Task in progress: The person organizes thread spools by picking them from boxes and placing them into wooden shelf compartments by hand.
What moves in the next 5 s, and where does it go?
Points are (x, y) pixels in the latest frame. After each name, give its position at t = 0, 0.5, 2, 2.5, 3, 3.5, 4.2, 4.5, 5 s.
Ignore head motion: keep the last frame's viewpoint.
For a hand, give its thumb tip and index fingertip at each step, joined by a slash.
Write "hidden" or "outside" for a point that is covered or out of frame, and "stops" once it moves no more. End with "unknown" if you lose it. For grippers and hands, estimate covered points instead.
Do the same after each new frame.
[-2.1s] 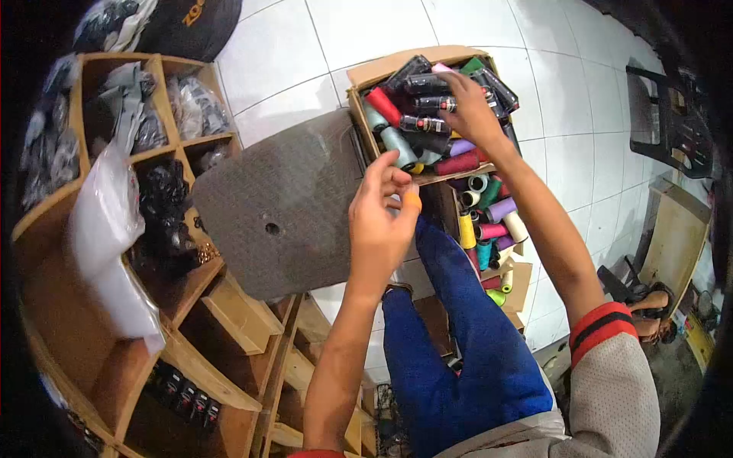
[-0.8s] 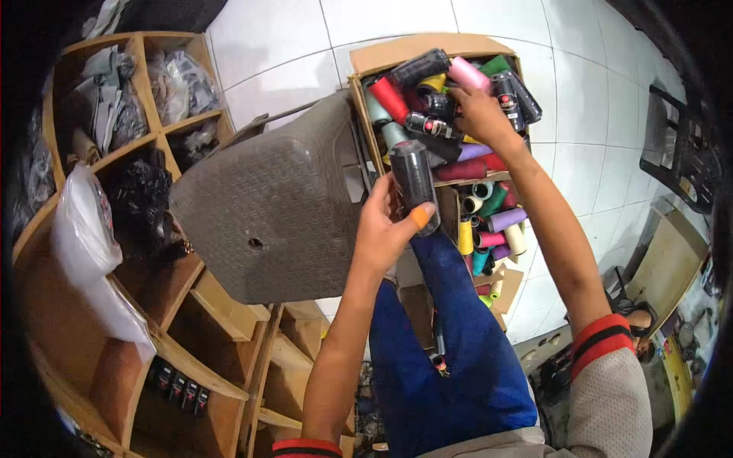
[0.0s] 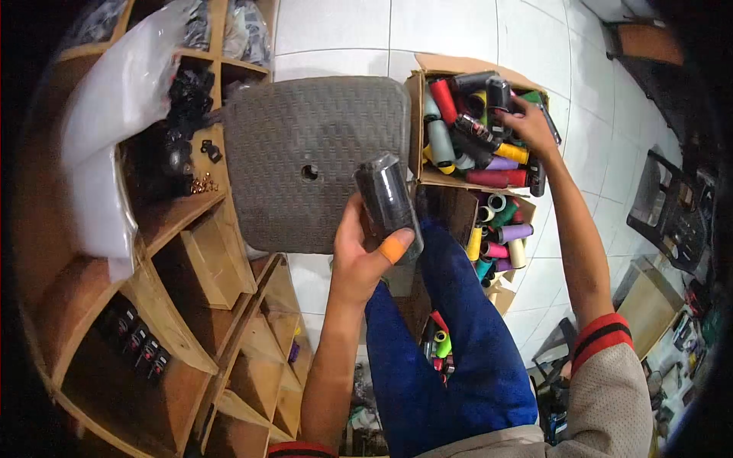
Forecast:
wrapped black thread spool: (388, 206) (219, 343) (141, 359) (125, 337) (112, 315) (101, 295) stops
wrapped black thread spool: (498, 98) (237, 306) (111, 310) stops
wrapped black thread spool: hidden hidden hidden hidden hidden hidden (537, 121) (534, 120) (553, 122)
left hand: (410, 231)/(387, 187) (239, 359)/(231, 314) (151, 355)/(136, 360) (153, 320)/(141, 325) (154, 319)/(141, 323) (176, 345)/(152, 350) (503, 181)/(491, 139) (496, 187)/(487, 149) (497, 191)/(483, 153)
right hand: (502, 117)/(504, 106) (247, 330)/(227, 266) (140, 382)/(127, 355) (96, 312)/(84, 301) (104, 296)/(94, 286) (252, 334)/(257, 326) (526, 136)/(557, 110) (524, 139)/(552, 111) (543, 136)/(564, 117)

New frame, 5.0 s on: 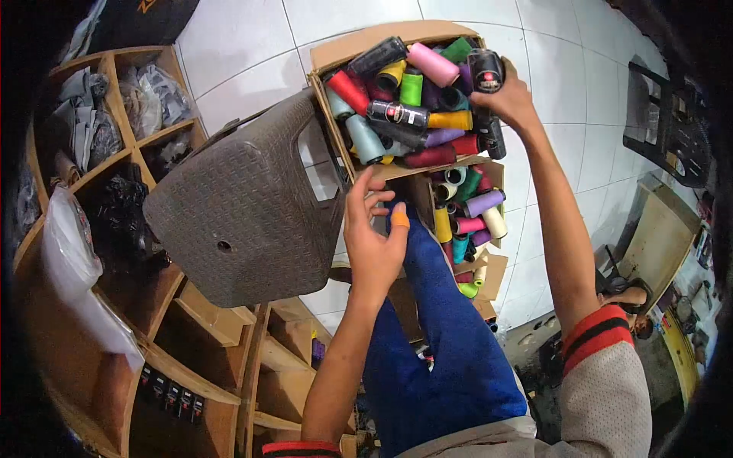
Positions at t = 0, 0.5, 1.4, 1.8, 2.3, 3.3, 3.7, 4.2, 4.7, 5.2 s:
wrapped black thread spool: (487, 72) (369, 237) (294, 323) (230, 443) outside (263, 457) (254, 443) (248, 435) (244, 435) (256, 427)
wrapped black thread spool: hidden (391, 213) (334, 291) (229, 427) outside (253, 447) (238, 436) (235, 425) (209, 421) (189, 409)
wrapped black thread spool: (493, 136) (493, 136) (469, 173) (234, 357) (200, 445) (202, 414) stops
left hand: (401, 209)/(371, 170) (382, 244)/(369, 189) (287, 350)/(291, 221) (235, 451)/(198, 380) outside/(229, 447) outside/(240, 437) (256, 446)/(240, 424) (246, 427)/(239, 419) (241, 426)/(237, 424) (255, 417)/(250, 415)
right hand: (474, 97)/(501, 61) (402, 274)/(413, 182) (478, 163)/(460, 151) (265, 372)/(238, 304) (203, 441)/(187, 441) (209, 403)/(200, 400) (256, 445)/(233, 431) (236, 426)/(227, 413) (224, 424)/(204, 414) (203, 408)/(183, 404)

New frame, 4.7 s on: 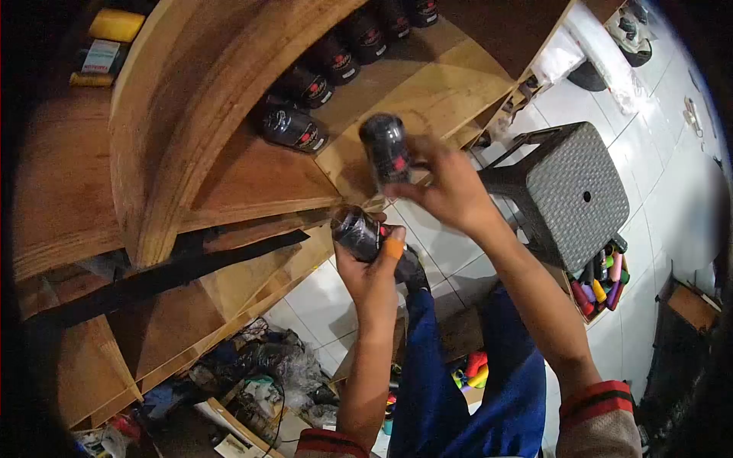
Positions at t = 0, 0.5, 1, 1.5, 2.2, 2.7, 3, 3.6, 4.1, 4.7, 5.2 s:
wrapped black thread spool: (372, 243) (389, 262) (399, 226) (424, 174) (353, 72) (355, 79) stops
wrapped black thread spool: (387, 152) (320, 98) (322, 106) stops
wrapped black thread spool: (601, 262) (601, 262) (601, 262) (601, 262) (601, 262) (601, 262) (601, 262) (603, 259) (624, 253) (635, 241) (594, 222)
wrapped black thread spool: (618, 240) (618, 240) (618, 240) (618, 240) (618, 240) (618, 240) (618, 240) (618, 240) (618, 240) (632, 238) (602, 224)
left hand: (400, 233)/(373, 219) (409, 254)/(386, 241) (369, 232)/(372, 199) (351, 204)/(382, 162) (362, 246)/(368, 209) (404, 227)/(407, 194) (538, 245)/(534, 233) (632, 281)/(631, 279) (632, 254)/(626, 248) (642, 237)/(635, 234) (601, 233)/(594, 206)
right hand: (390, 192)/(399, 141) (328, 130)/(336, 86) (421, 212)/(422, 174) (424, 226)/(436, 168) (375, 107)/(382, 69) (401, 126)/(408, 75) (555, 255)/(547, 245) (604, 271)/(610, 264) (635, 263)/(635, 258) (640, 248)/(630, 246) (607, 240)/(605, 208)

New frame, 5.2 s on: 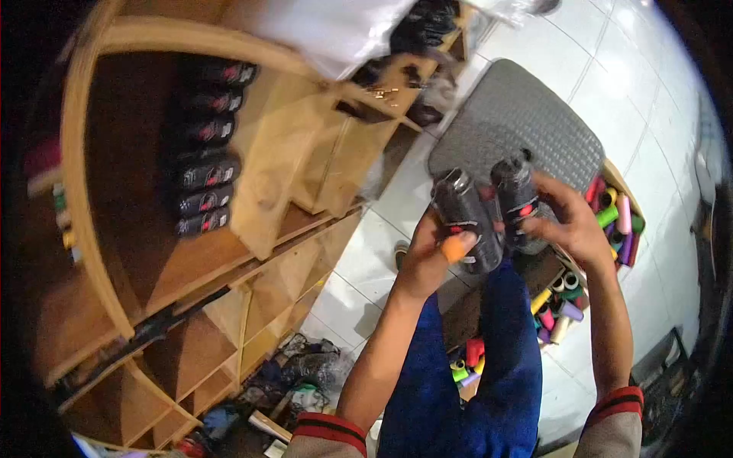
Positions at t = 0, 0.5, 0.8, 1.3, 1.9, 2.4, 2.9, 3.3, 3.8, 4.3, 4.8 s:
wrapped black thread spool: (466, 221) (229, 290) (246, 288) (235, 261) (233, 158) (227, 110) (240, 115) stops
wrapped black thread spool: (518, 204) (210, 146) (212, 143) (223, 151) stops
left hand: (472, 237)/(477, 191) (258, 293)/(248, 257) (267, 291)/(260, 259) (258, 262)/(246, 235) (262, 226)/(240, 199) (278, 243)/(251, 217) (368, 253)/(359, 231) (547, 305)/(558, 289) (597, 307)/(606, 299) (580, 313)/(580, 300) (584, 311)/(581, 297)
right hand: (525, 228)/(525, 177) (218, 166)/(209, 126) (220, 157)/(211, 123) (257, 203)/(250, 169) (257, 181)/(266, 137) (239, 127)/(254, 106) (379, 249)/(377, 237) (550, 313)/(547, 310) (572, 303)/(560, 315) (568, 329)/(569, 327) (558, 344)/(562, 344)

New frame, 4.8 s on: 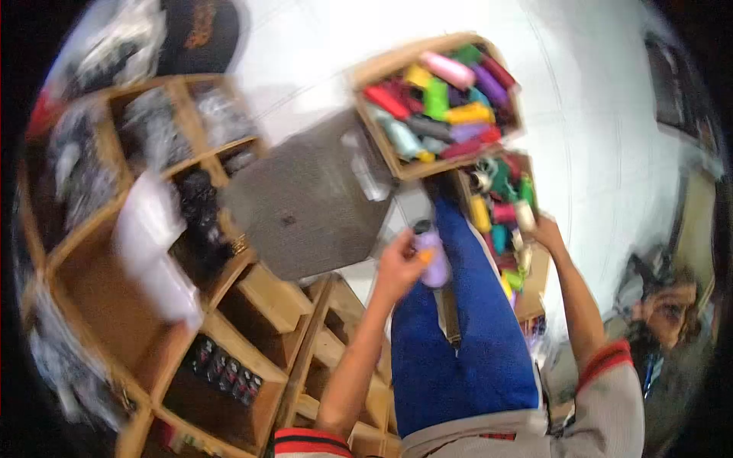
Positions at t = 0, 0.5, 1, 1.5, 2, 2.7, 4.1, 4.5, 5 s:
lavender thread spool: (431, 254) outside outside outside outside outside (225, 456) stops
cream thread spool: (526, 220) (328, 449) outside (140, 451) stops
left hand: (431, 251)/(426, 236) outside outside outside outside outside outside/(298, 454) (429, 282)/(424, 265) (469, 201)/(456, 194)
right hand: (522, 228)/(532, 218) outside/(318, 436) outside (147, 448)/(137, 440) (152, 457)/(139, 449) outside (318, 421)/(313, 412) (544, 232)/(549, 224) (528, 206)/(534, 197)

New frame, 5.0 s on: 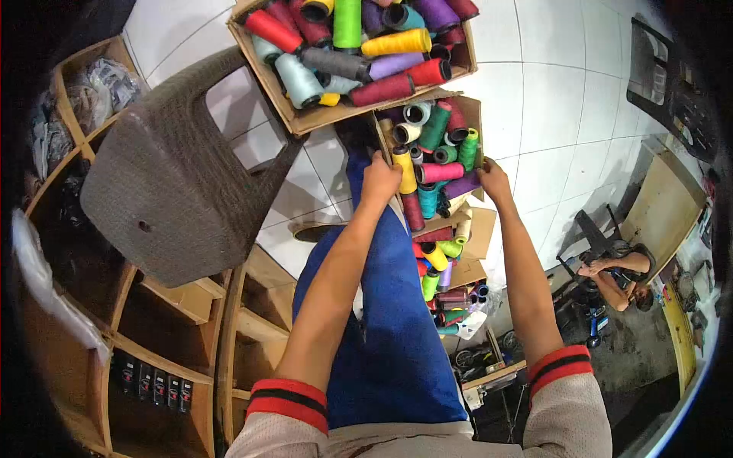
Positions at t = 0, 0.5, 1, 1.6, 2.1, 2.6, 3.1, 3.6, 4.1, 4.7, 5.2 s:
small cardboard box of thread spools: (432, 160) (432, 163) (442, 166) (485, 235) outside hidden outside outside hidden hidden hidden
left hand: (397, 164)/(380, 153) (396, 163)/(388, 162) (405, 169)/(394, 169) (440, 265)/(424, 266) outside unknown
right hand: (476, 170)/(485, 158) (475, 166)/(476, 163) (490, 170)/(491, 165) (558, 243)/(555, 228) unknown

